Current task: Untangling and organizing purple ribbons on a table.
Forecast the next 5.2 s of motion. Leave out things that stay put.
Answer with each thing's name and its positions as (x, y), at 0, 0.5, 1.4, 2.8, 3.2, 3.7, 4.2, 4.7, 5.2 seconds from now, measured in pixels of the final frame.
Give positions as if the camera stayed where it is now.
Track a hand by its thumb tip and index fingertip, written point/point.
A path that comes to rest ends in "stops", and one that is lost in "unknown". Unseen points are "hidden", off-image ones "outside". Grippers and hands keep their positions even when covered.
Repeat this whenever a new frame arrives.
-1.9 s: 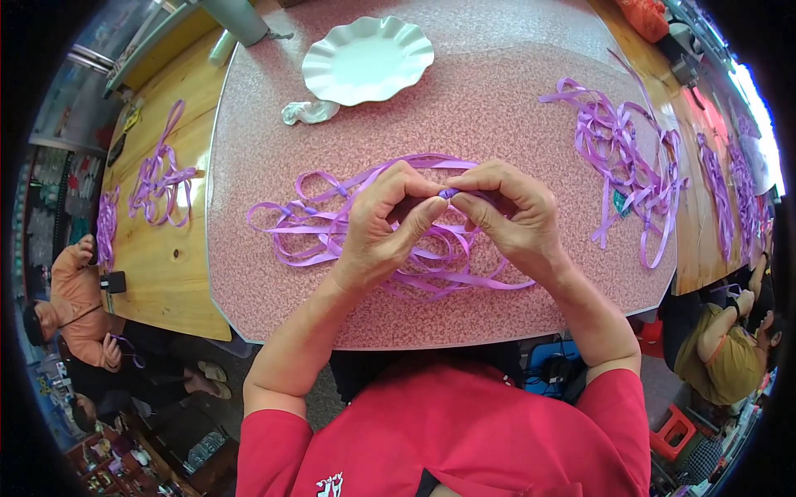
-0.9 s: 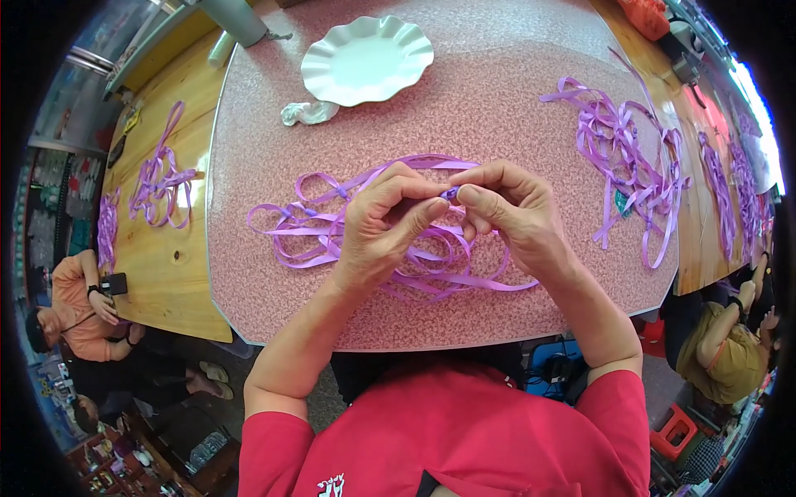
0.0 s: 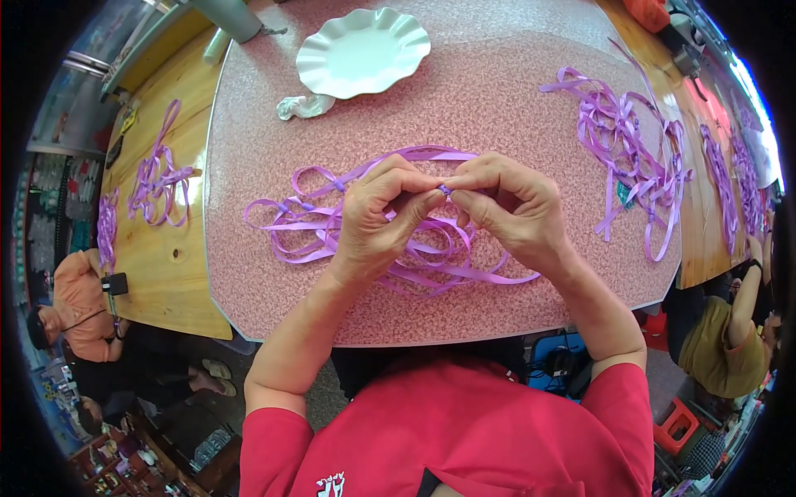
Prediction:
purple ribbon loop with blue-violet bead: (445, 190) (447, 186) (443, 187) (442, 190) (441, 190) (441, 198) (440, 212) (439, 197) (441, 202)
left hand: (439, 198)/(438, 188) (437, 193)/(442, 189) (437, 193)/(440, 188) (429, 188)/(428, 189) (437, 195)/(435, 193) (427, 196)/(437, 204) (429, 203)/(434, 216) stops
right hand: (461, 199)/(451, 188) (460, 190)/(453, 178) (454, 197)/(450, 181) (450, 200)/(446, 182) (453, 199)/(447, 183) (450, 205)/(447, 189) (449, 220)/(448, 204) (448, 207)/(442, 188) (451, 212)/(442, 193)

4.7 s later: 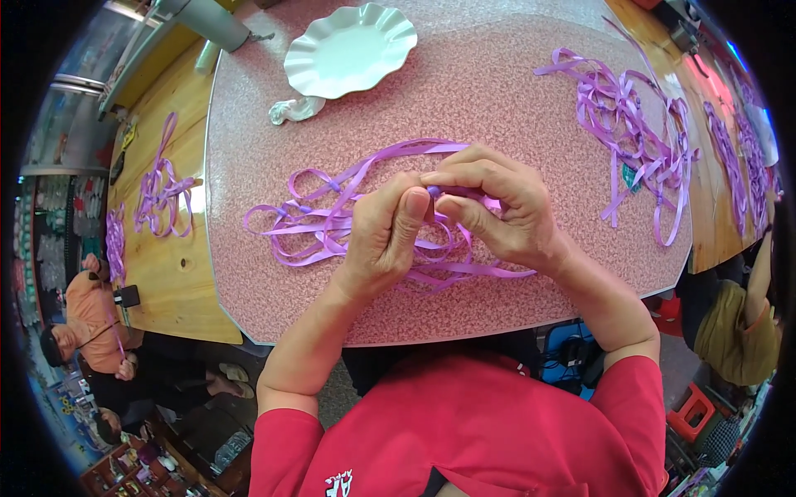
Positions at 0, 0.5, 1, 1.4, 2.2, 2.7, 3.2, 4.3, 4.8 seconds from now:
purple ribbon loop with blue-violet bead: (434, 191) (436, 197) (436, 203) (436, 210) (436, 194) (438, 196) (439, 198) (438, 196) (442, 202)
left hand: (425, 192)/(434, 204) (427, 198)/(431, 205) (429, 205)/(431, 206) (433, 211)/(430, 209) (423, 189)/(430, 194) (425, 195)/(430, 199) (434, 202)/(431, 200) stops
right hand: (444, 202)/(435, 183) (447, 207)/(436, 187) (446, 215)/(439, 194) (445, 223)/(441, 203) (449, 204)/(433, 183) (452, 200)/(440, 184) (453, 204)/(445, 189) (445, 207)/(449, 195) (449, 212)/(446, 201)

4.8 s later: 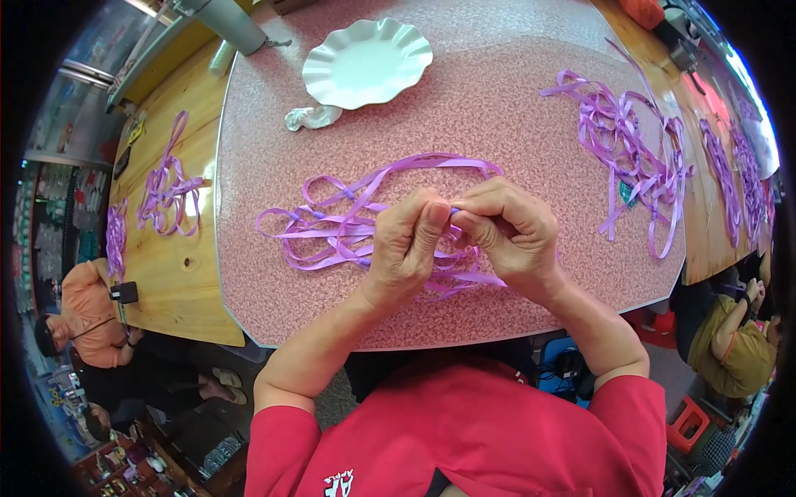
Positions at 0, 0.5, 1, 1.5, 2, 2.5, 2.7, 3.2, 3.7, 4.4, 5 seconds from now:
left hand: (450, 211)/(450, 223) (435, 193)/(453, 209) (440, 203)/(445, 214) (435, 205)/(444, 213) (449, 213)/(446, 223) (444, 199)/(451, 217) (430, 196)/(447, 214) (440, 200)/(446, 211) (452, 210)/(447, 214) (438, 202)/(450, 213) (451, 214)/(446, 206)
right hand: (459, 221)/(456, 211) (453, 208)/(452, 199) (459, 215)/(455, 197) (462, 219)/(456, 202) (459, 226)/(459, 207) (459, 214)/(460, 200) (460, 216)/(465, 198) (463, 213)/(459, 194) (464, 214)/(460, 203) (458, 216)/(456, 195) (468, 207)/(460, 197)

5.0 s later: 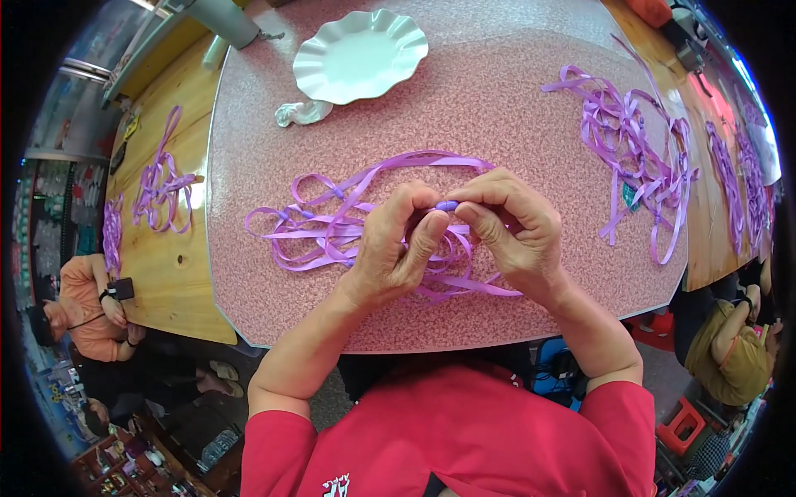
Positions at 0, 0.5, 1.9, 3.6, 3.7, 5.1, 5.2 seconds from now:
purple ribbon loop with blue-violet bead: (446, 206) (445, 213) (482, 245) (482, 245) (482, 245) hidden hidden
long loose purple ribbon: hidden hidden (600, 91) (468, 161) (468, 165) (554, 185) (554, 185)
left hand: (443, 217)/(438, 208) (451, 223)/(442, 211) (415, 181)/(403, 180) (465, 172)/(472, 147) (459, 173)/(465, 156) (433, 218)/(438, 205) (433, 216)/(437, 205)
right hand: (462, 211)/(454, 200) (458, 220)/(452, 205) (614, 97)/(611, 86) (472, 161)/(464, 162) (471, 167)/(464, 167) (447, 201)/(446, 202) (446, 201)/(447, 202)

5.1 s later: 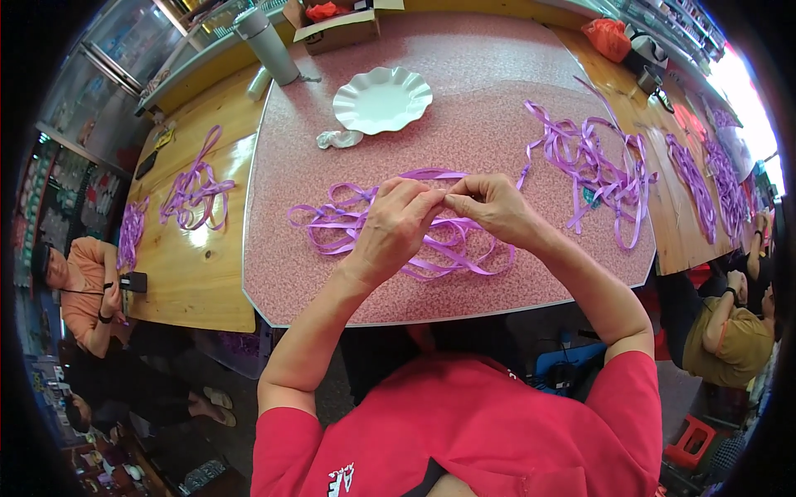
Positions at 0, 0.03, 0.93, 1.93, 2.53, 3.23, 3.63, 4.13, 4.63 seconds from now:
left hand: (438, 207)/(441, 196) (438, 206)/(440, 196) (394, 212)/(396, 211) (429, 227)/(432, 219) (432, 208)/(429, 205) (435, 203)/(433, 193) (428, 197)/(432, 192) (437, 200)/(437, 199) (444, 207)/(444, 187)
right hand: (447, 197)/(446, 202) (446, 197)/(446, 203) (430, 210)/(429, 203) (441, 202)/(438, 216) (450, 196)/(440, 193) (449, 208)/(446, 195) (450, 200)/(444, 194) (447, 198)/(441, 206) (456, 189)/(447, 198)

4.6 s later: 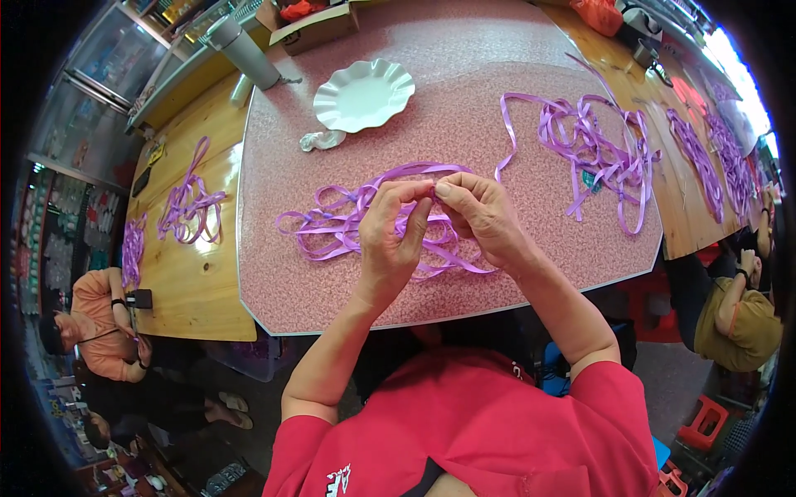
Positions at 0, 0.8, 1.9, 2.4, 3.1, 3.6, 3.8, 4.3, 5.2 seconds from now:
left hand: (430, 204)/(428, 184) (431, 206)/(426, 200) (438, 211)/(440, 207) (440, 213)/(439, 209) (442, 211)/(439, 208) (443, 215)/(441, 211) (441, 212)/(440, 212) (446, 218)/(443, 201) (420, 235)/(419, 219)
right hand: (442, 185)/(433, 195) (446, 205)/(443, 200) (454, 208)/(449, 201) (454, 214)/(453, 207) (456, 212)/(454, 209) (455, 214)/(455, 210) (455, 214)/(450, 207) (462, 216)/(462, 215) (462, 226)/(465, 222)

